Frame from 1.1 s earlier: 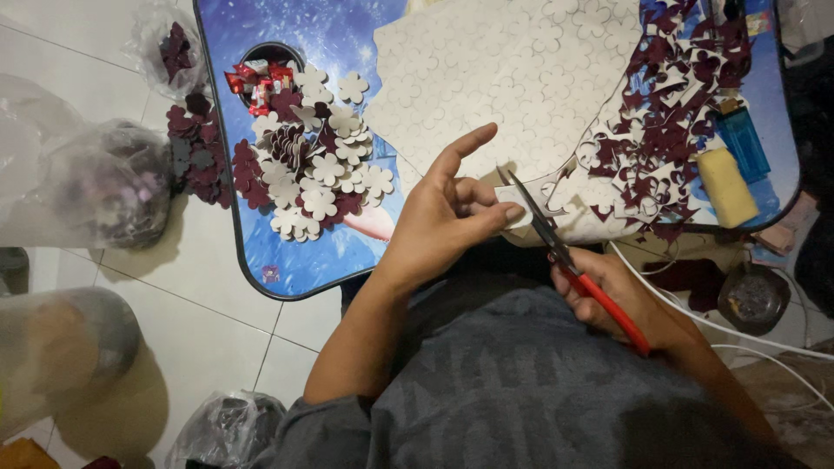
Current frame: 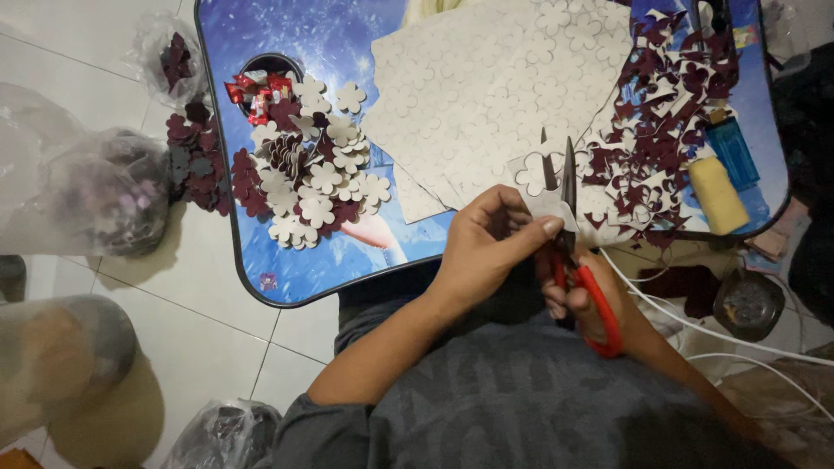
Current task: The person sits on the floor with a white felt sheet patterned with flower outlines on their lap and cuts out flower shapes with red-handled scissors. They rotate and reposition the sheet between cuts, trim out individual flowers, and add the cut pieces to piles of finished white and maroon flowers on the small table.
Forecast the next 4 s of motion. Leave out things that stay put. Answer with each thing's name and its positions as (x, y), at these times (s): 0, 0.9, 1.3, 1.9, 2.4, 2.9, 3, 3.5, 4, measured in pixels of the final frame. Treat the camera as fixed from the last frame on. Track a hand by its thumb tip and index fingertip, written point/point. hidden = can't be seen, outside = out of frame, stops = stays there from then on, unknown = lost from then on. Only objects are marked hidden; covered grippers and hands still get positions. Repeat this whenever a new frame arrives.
small white felt piece: (547, 202) (546, 210) (534, 207) (527, 211) (518, 217) (527, 196) (530, 201) stops
left hand: (549, 227)/(539, 216) (542, 227)/(539, 193) (527, 220)/(522, 177) (520, 216)/(506, 167) (501, 207)/(484, 147) (530, 204)/(501, 152) (534, 213)/(507, 157) (541, 223)/(518, 162) (530, 215)/(504, 155)
right hand: (585, 299)/(551, 280) (597, 304)/(542, 268) (588, 305)/(551, 288) (585, 309)/(556, 293) (581, 314)/(560, 300) (578, 300)/(546, 276) (584, 306)/(548, 273) (592, 309)/(542, 271) (587, 305)/(556, 286)

